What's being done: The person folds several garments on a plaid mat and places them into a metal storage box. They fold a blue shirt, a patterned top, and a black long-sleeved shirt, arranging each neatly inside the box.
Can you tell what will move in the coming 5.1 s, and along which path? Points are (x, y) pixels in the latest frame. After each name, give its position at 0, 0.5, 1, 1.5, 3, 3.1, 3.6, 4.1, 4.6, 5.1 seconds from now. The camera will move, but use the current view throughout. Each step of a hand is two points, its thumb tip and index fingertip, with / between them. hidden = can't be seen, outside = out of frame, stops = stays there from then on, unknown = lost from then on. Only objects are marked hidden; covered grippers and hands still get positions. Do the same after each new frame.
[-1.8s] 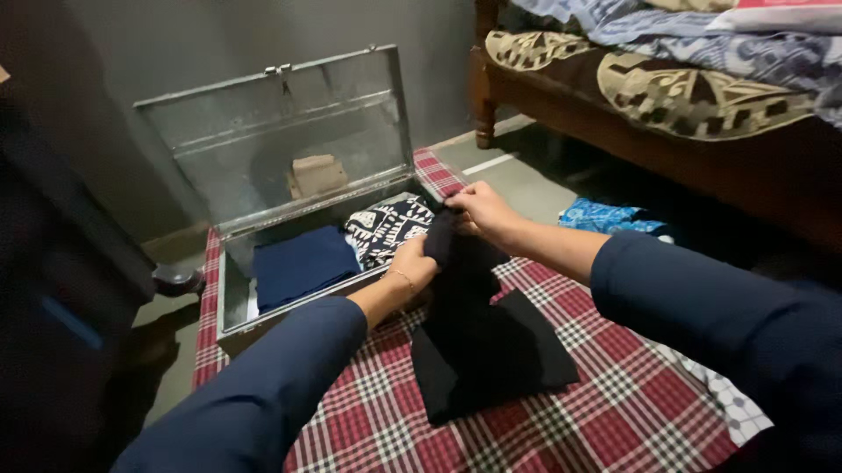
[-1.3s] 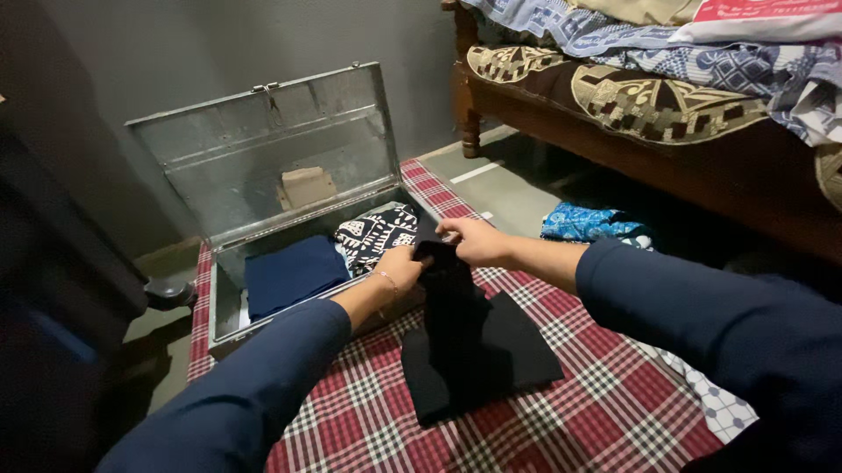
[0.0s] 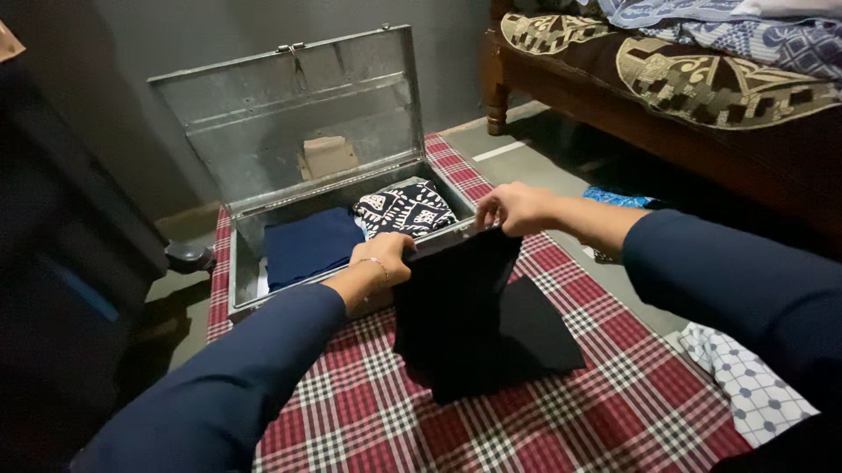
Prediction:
black trousers: (467, 315) (486, 292) (482, 276) (474, 304) (450, 279) (443, 273) (417, 246) (403, 254) (391, 356) (409, 378)
left hand: (402, 270)/(415, 250) (372, 266)/(390, 254) (398, 240)/(411, 238) (453, 180)/(455, 186) (408, 138)/(395, 148) (383, 119)/(378, 127) (219, 88)/(213, 107) (266, 162)/(271, 166) (222, 374)/(236, 350) outside/(279, 455)
right hand: (506, 232)/(483, 227) (582, 198)/(565, 190) (553, 157)/(534, 151) (501, 159)/(506, 144) (448, 227)/(440, 209) (451, 234)/(448, 224) (493, 237)/(490, 234) (531, 225)/(531, 212) (544, 330)/(532, 313) (544, 377)/(507, 345)

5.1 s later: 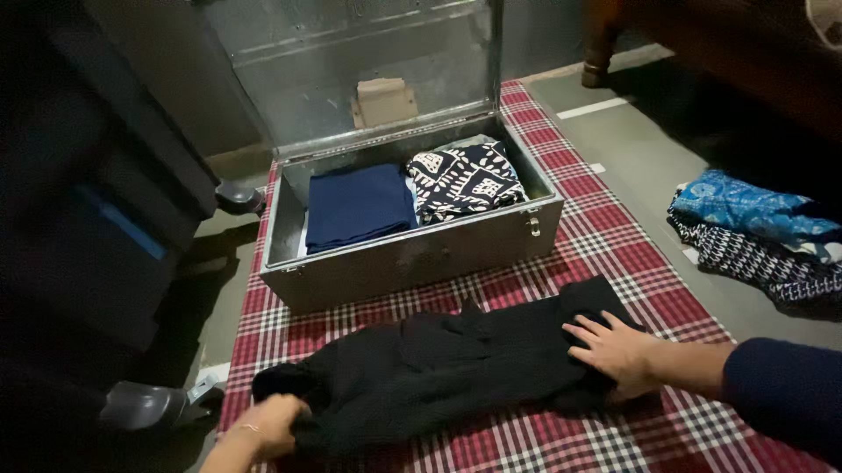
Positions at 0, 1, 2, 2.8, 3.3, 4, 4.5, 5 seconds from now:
black trousers: (454, 365) (442, 388) (477, 399) (465, 409) (464, 395) (454, 369) (453, 376) (457, 384)
left hand: (284, 435)/(308, 415) (309, 469)/(314, 454) (364, 446)/(370, 438) (303, 464)/(278, 471) (335, 400)/(287, 395) (321, 331)/(293, 326) (390, 472)/(368, 399) outside
right hand: (616, 401)/(574, 350) (633, 361)/(620, 341) (650, 406)/(629, 361) (556, 409)/(560, 405) (558, 290)/(554, 248) (587, 239)/(608, 224) (561, 447)/(531, 406) outside/(577, 460)

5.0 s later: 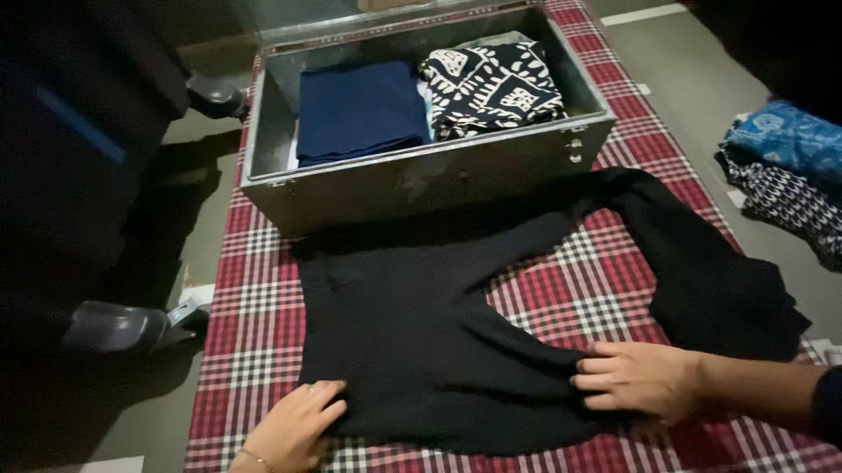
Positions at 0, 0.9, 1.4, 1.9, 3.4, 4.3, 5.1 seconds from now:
black trousers: (467, 322) (473, 335) (495, 326) (483, 300) (466, 290) (466, 292) (431, 269)
left hand: (321, 451)/(344, 407) (285, 445)/(299, 425) (302, 376)/(301, 350) (285, 283)/(281, 272) (307, 286)/(291, 280) (284, 282)/(283, 267) (147, 267)/(125, 249)
right hand: (641, 434)/(590, 406) (633, 411)/(586, 421) (579, 326)/(568, 304) (488, 246)/(484, 231) (431, 244)/(439, 235) (448, 257)/(432, 241) (541, 220)/(557, 207)

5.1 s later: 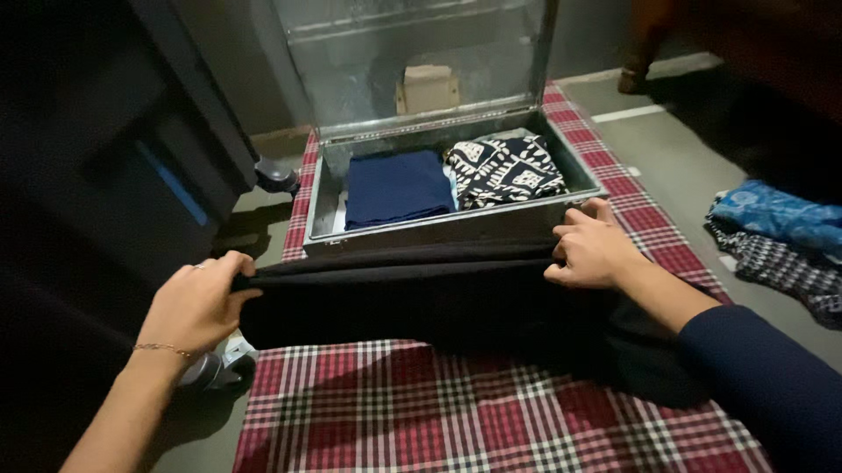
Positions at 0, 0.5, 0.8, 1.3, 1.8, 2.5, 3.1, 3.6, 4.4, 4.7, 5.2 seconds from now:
black trousers: (467, 309) (471, 345) (483, 332) (483, 352) (493, 350) (500, 394) (496, 397) (497, 416) (463, 402) (455, 396) (472, 408)
left hand: (256, 293)/(244, 278) (189, 305)/(179, 291) (190, 311)/(180, 299) (184, 338)/(182, 321) (227, 449)/(236, 420) outside/(278, 456) (291, 463)/outside (275, 399)/(258, 396) (364, 403)/(326, 370) (362, 404)/(320, 375) (346, 406)/(319, 375)
right hand: (556, 275)/(570, 266) (594, 329)/(606, 315) (610, 288)/(611, 289) (627, 297)/(645, 289) (634, 350)/(598, 331) (604, 426)/(586, 394) (563, 438)/(578, 426) (507, 340)/(516, 337) (423, 336)/(433, 337) (434, 325)/(426, 302) (463, 366)/(474, 347)

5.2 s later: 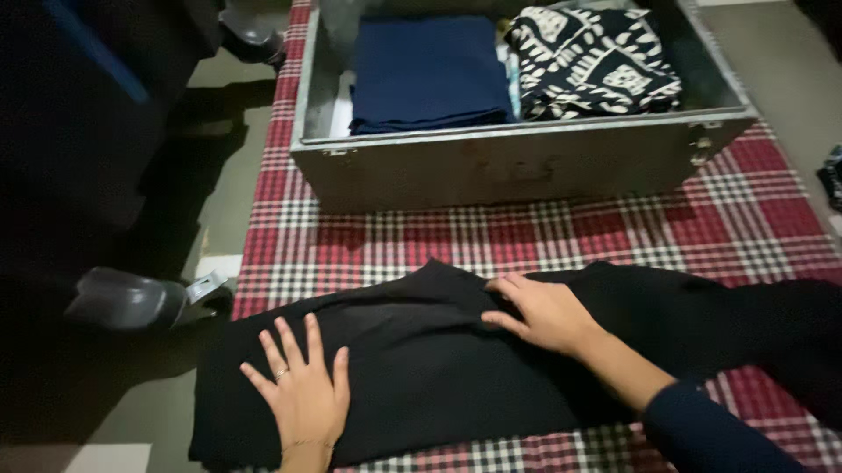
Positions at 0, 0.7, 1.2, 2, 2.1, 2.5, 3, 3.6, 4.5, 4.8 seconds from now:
black trousers: (493, 361) (486, 354) (439, 363) (402, 365) (407, 369) (448, 355) (456, 350) (464, 331) (524, 349) (508, 345)
left hand: (343, 352)/(308, 315) (411, 363)/(392, 318) (411, 365)/(389, 321) (530, 363)/(530, 315) (548, 375)/(547, 325) (501, 392)/(520, 331) (499, 388)/(515, 332) (495, 388)/(513, 335) (444, 312)/(431, 273) (384, 337)/(360, 297)
right hand: (485, 315)/(496, 289) (732, 335)/(711, 309) (461, 314)/(481, 300) (561, 328)/(585, 313) (570, 317)/(578, 305) (706, 252)/(732, 247) (689, 374)/(715, 373) (794, 300)/(818, 326) (661, 283)/(648, 266) (622, 267)/(617, 260)

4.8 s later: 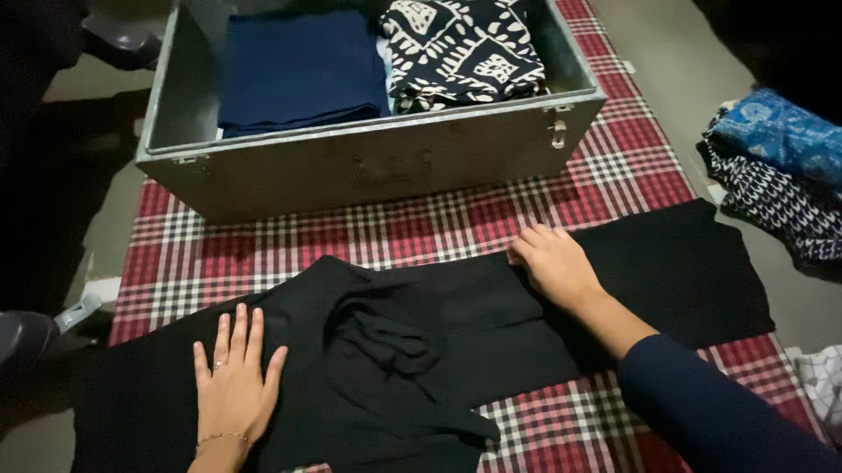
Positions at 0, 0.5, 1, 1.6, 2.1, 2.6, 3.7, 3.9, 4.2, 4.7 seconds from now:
black trousers: (414, 348) (411, 349) (418, 350) (412, 346) (455, 335) (462, 332) (469, 331) (457, 330) (470, 318) (461, 313)
left hand: (282, 351)/(255, 311) (283, 354)/(256, 314) (283, 355)/(255, 314) (274, 327)/(268, 308) (506, 261)/(485, 246) (501, 261)/(492, 249) (498, 249)/(490, 242) (498, 264)/(494, 244) (556, 328)/(553, 273) (520, 297)/(504, 248)
right hand: (521, 261)/(517, 254) (527, 276)/(514, 257) (520, 250)/(509, 234) (535, 254)/(547, 244) (566, 338)/(618, 366) (560, 354)/(573, 351) (551, 362)/(579, 392) (586, 366)/(609, 388) (565, 302)/(586, 273) (652, 227)/(674, 200)

